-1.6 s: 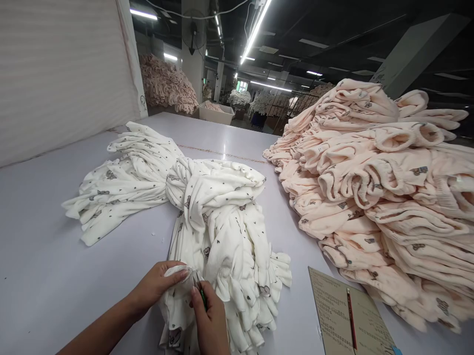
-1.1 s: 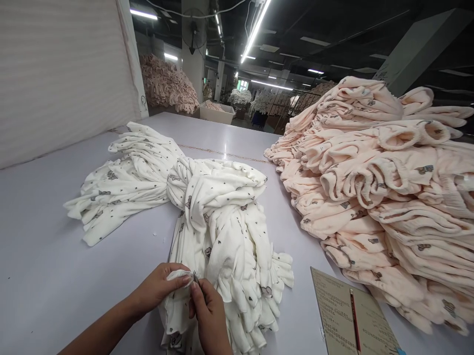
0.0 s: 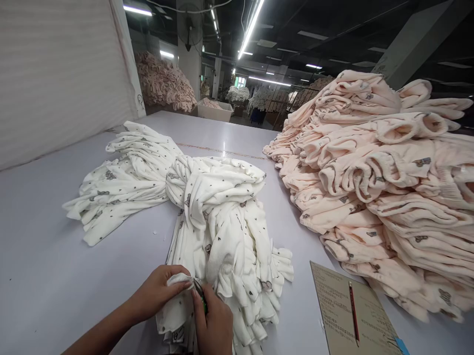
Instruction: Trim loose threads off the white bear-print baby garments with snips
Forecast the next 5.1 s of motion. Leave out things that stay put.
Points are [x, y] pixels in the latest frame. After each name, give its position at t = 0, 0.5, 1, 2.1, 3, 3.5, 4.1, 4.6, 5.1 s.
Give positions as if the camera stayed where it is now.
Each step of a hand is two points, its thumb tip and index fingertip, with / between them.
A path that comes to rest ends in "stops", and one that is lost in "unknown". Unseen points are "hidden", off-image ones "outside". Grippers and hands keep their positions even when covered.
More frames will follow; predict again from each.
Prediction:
green-handled thread snips: [201, 294] [197, 290] [195, 296] [198, 303] [217, 286] [206, 287] [229, 284] [200, 299] [221, 298]
white bear-print garment: [182, 279] [182, 282] [181, 284] [173, 283] [151, 259] [137, 244] stops
white bear-print garment: hidden hidden hidden hidden hidden [198, 262] [196, 283] [191, 292] [190, 293]
left hand: [195, 278]/[192, 289] [179, 285]/[188, 286] [180, 288]/[188, 293] [156, 282]/[162, 283] unknown
right hand: [195, 291]/[193, 301] [197, 293]/[198, 318] [194, 297]/[196, 322] [199, 302]/[206, 326] [207, 287]/[207, 278] [191, 290]/[194, 293] [219, 281]/[214, 292] [194, 296]/[194, 293] [209, 289]/[206, 294]

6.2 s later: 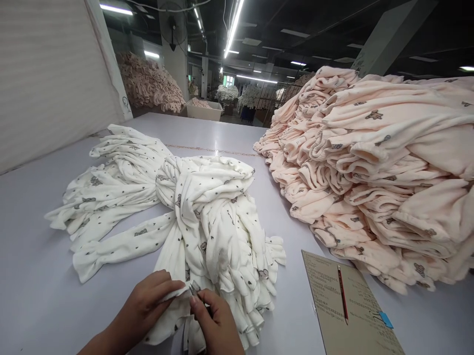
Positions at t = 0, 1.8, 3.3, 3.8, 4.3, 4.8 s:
green-handled thread snips: [196, 294] [196, 295] hidden [205, 307] [205, 310] [202, 311]
white bear-print garment: [173, 281] [118, 255] hidden hidden hidden hidden
white bear-print garment: hidden [155, 291] [120, 256] stops
left hand: [173, 292]/[185, 290] [139, 325]/[152, 299] [191, 288]/[195, 290] [196, 293]/[200, 299] [192, 295]/[197, 296] [194, 291]/[197, 311]
right hand: [193, 296]/[192, 318] [184, 308]/[186, 286] [209, 298]/[200, 302] [194, 302]/[194, 307] [193, 307]/[194, 308] [194, 309]/[198, 312]

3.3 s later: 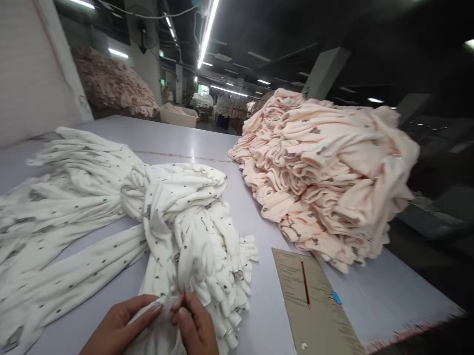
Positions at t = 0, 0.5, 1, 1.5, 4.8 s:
white bear-print garment: [159, 296] [150, 300] [151, 302] [148, 302] [70, 292]
left hand: [158, 305]/[163, 307] [162, 310]/[168, 315] [159, 312]/[165, 313] [160, 308]/[163, 329] [158, 305]/[165, 301]
right hand: [178, 312]/[168, 319] [161, 321]/[162, 326] [160, 326]/[162, 327] [160, 328]/[166, 331] unknown

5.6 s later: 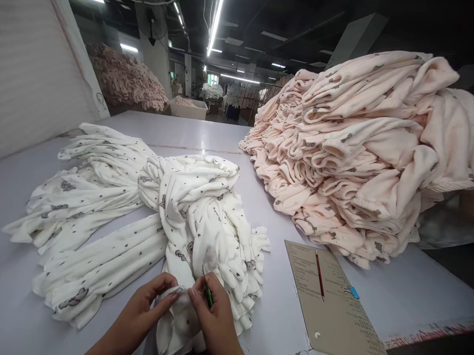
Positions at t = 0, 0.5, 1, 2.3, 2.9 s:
green-handled thread snips: [208, 291] [194, 307] [193, 307] [210, 291] [210, 289]
left hand: [180, 292]/[179, 297] [171, 297]/[177, 299] [173, 294]/[176, 296] [182, 280]/[187, 291] [187, 292]/[187, 303]
right hand: [192, 289]/[195, 298] [198, 306]/[194, 325] [195, 309]/[192, 327] [200, 288]/[199, 285] [199, 285]/[198, 294]

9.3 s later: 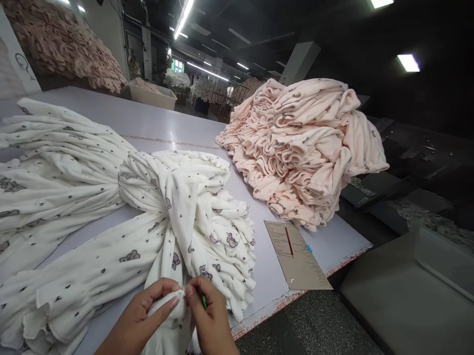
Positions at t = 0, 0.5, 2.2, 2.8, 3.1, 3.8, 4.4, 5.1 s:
green-handled thread snips: [201, 297] [194, 303] [243, 291] [227, 296] [195, 313] [207, 311] [211, 287] [197, 297]
white bear-print garment: [170, 299] [168, 299] [88, 277] stops
white bear-print garment: hidden [195, 246] [195, 246] [168, 283] [173, 274] [167, 277] stops
left hand: [180, 296]/[181, 300] [178, 285]/[181, 286] unknown
right hand: [187, 288]/[187, 302] [183, 301]/[184, 308] [243, 291]/[240, 311] [227, 309]/[221, 316] [175, 328]/[186, 304] [189, 302]/[189, 291] [198, 283]/[200, 293] [188, 296]/[189, 312]

